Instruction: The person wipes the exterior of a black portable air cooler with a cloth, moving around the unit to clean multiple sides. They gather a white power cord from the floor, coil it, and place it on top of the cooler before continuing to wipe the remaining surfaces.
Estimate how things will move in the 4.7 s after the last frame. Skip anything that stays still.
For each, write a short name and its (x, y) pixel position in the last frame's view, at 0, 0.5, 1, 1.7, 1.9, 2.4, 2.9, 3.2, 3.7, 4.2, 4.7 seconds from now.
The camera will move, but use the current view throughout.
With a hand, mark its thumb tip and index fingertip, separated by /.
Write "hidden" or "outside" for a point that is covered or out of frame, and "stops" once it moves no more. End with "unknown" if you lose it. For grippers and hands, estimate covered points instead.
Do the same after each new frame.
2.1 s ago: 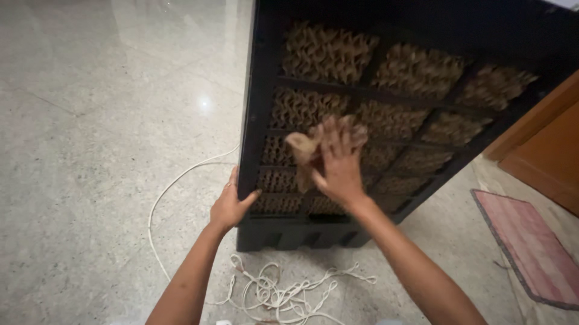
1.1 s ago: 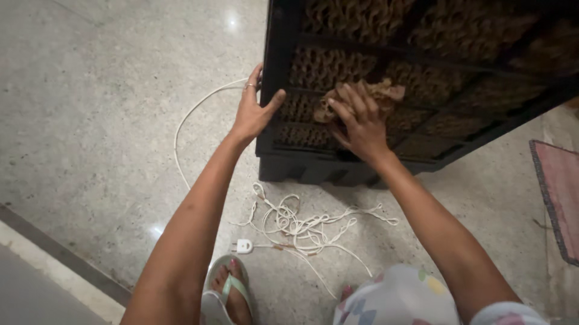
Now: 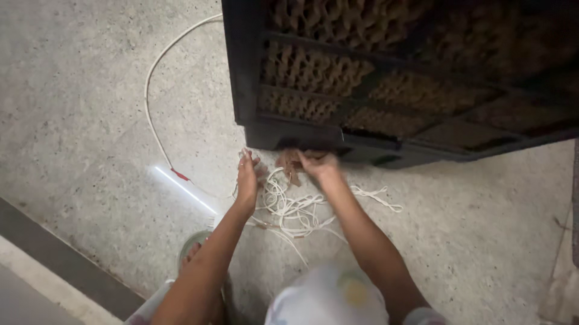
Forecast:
brown cloth: (293, 164) (294, 146) (289, 151) (324, 156) (316, 161) (336, 157) (337, 170) (376, 163) (355, 172) (393, 174) (379, 185)
left hand: (245, 153)/(249, 153) (253, 151)/(263, 149) (253, 151)/(263, 151) (255, 143)/(262, 142) (255, 142)/(263, 141) (255, 141)/(265, 140) (257, 139)/(267, 139) (257, 139)/(267, 138) (257, 139)/(267, 141) (255, 137)/(266, 138) (245, 126)/(262, 138)
right hand: (325, 147)/(310, 144) (340, 134)/(318, 128) (333, 141)/(312, 132) (369, 134)/(346, 117) (360, 142)/(338, 127) (403, 136)/(372, 116) (392, 155)/(365, 136) (437, 172)/(404, 147) (400, 159)/(380, 142) (457, 169)/(428, 141) (426, 183)/(386, 170)

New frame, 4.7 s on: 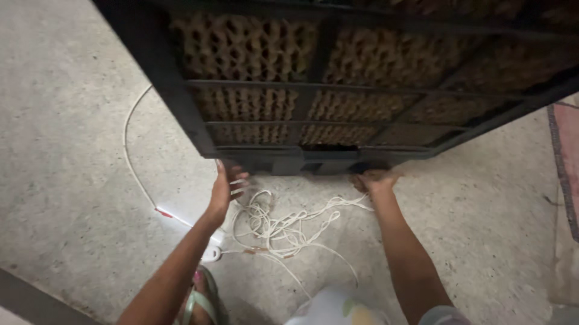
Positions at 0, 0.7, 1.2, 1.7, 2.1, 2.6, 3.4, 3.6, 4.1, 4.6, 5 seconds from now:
brown cloth: (365, 181) (274, 188) (282, 187) (252, 174) (260, 190) (381, 197) (505, 38) (555, 39) outside (413, 167) outside
black portable air cooler: (326, 81) (326, 81) (326, 81) (326, 81) (326, 81) (353, 77) outside outside outside (490, 41) (490, 41)
left hand: (219, 164)/(240, 169) (214, 174)/(220, 181) (262, 183)/(278, 186) (227, 194)/(236, 192) (209, 188)/(211, 184) (167, 83)/(184, 58) (389, 159)/(338, 123) (439, 182)/(377, 124) (426, 145)/(411, 110) (320, 75)/(370, 80) (339, 75)/(383, 69)
right hand: (406, 168)/(367, 165) (325, 166)/(289, 173) (315, 171)/(284, 183) (258, 197)/(240, 180) (265, 203)/(249, 192) (376, 205)/(375, 193) (506, 29)/(530, 4) outside outside (361, 185)/(355, 158) outside

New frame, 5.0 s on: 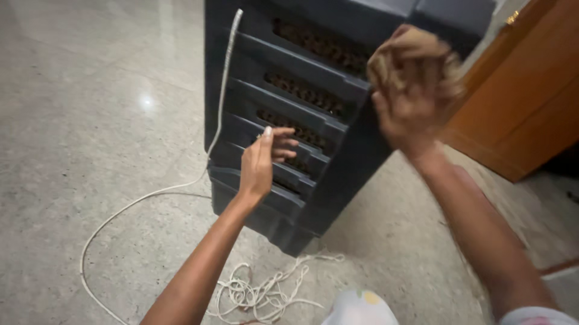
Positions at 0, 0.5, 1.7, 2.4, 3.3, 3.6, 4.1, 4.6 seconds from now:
brown cloth: (414, 65) (318, 215) (349, 154) (306, 215) (298, 51) (269, 52) (258, 93) (300, 121)
white power cord: (256, 292) (256, 292) (256, 292) (256, 292) (219, 106) (217, 113) (216, 102) (214, 95)
left hand: (265, 130)/(291, 132) (273, 130)/(297, 134) (275, 153)/(291, 135) (262, 133)/(271, 117) (219, 98)/(220, 84) (212, 94)/(212, 81) (215, 92)/(216, 78) (216, 91)/(217, 76)
right hand: (367, 107)/(381, 79) (288, 241)/(284, 219) (330, 189)/(325, 178) (306, 226)/(302, 206) (298, 79)/(283, 40) (277, 82)/(265, 56) (268, 116)/(255, 99) (308, 149)/(298, 136)

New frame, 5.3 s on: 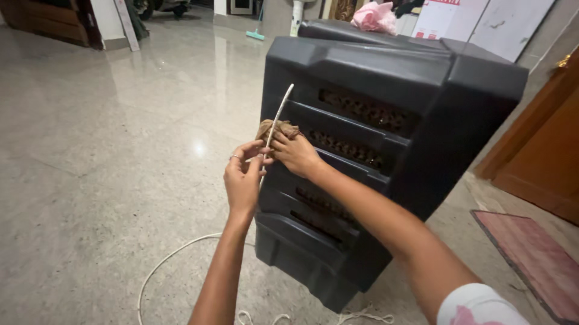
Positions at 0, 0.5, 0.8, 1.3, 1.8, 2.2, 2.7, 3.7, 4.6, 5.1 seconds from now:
brown cloth: (276, 133) (320, 161) (363, 179) (322, 155) (268, 142) (325, 193) (323, 193) (304, 208) (288, 204) (281, 211)
white power cord: (265, 158) (269, 158) (269, 155) (269, 159) (260, 157) (253, 162) (260, 164) (255, 181) (263, 185) (259, 187)
left hand: (258, 154)/(261, 142) (266, 154)/(268, 145) (265, 153)/(269, 144) (264, 152)/(266, 144) (261, 156)/(261, 146) (269, 162)/(270, 150) (266, 161)/(268, 151) (257, 164)/(256, 154) (264, 173)/(264, 164) (260, 172)/(260, 163)
right hand: (280, 157)/(268, 145) (331, 183)/(318, 169) (369, 201)/(360, 187) (328, 178)/(320, 165) (271, 170)/(269, 163) (334, 222)/(322, 209) (327, 218)/(320, 203) (311, 231)/(305, 221) (289, 234)/(283, 208) (270, 229)/(268, 213)

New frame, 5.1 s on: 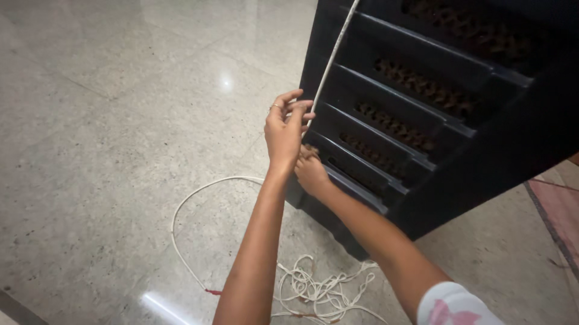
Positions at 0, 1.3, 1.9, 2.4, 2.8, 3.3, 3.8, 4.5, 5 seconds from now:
brown cloth: (308, 153) outside (509, 192) outside outside outside (337, 120) outside (487, 245)
white power cord: (310, 116) outside stops
left hand: (300, 102)/(300, 91) (415, 66)/(421, 50) (435, 61)/(438, 40) (348, 47)/(355, 24) (290, 40)/(299, 15) (304, 58)/(310, 35) (336, 68)/(344, 46) (415, 108)/(419, 91) (450, 147)/(454, 130)
right hand: (295, 171)/(294, 154) outside (523, 164)/(538, 128) outside outside (320, 19)/outside (335, 131)/(329, 109) outside (434, 216)/(464, 189)

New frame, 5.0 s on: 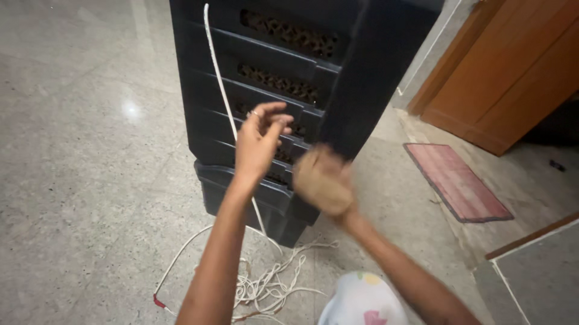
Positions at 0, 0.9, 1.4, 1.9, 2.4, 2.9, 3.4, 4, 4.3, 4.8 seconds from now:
brown cloth: (321, 181) (343, 161) (319, 273) (289, 267) (237, 254) (223, 254) (263, 277) (264, 301) (257, 303) (260, 289)
white power cord: (261, 284) (261, 284) (261, 284) (261, 284) (261, 284) (150, 300) (165, 318) (217, 312) (228, 286) (242, 259)
left hand: (281, 119)/(283, 106) (269, 176)/(270, 166) (249, 198)/(251, 189) (245, 245)/(236, 237) (185, 296)/(170, 293) outside/(204, 295) outside/(212, 318) outside (225, 321)/(224, 304) (247, 262)/(237, 247)
right hand: (287, 172)/(295, 145) (312, 165)/(316, 155) (289, 252)/(286, 237) (289, 277)/(284, 264) (239, 251)/(228, 235) (241, 253)/(226, 245) (284, 287)/(279, 276) (276, 306)/(274, 295) (275, 305)/(272, 296) (268, 278)/(263, 275)

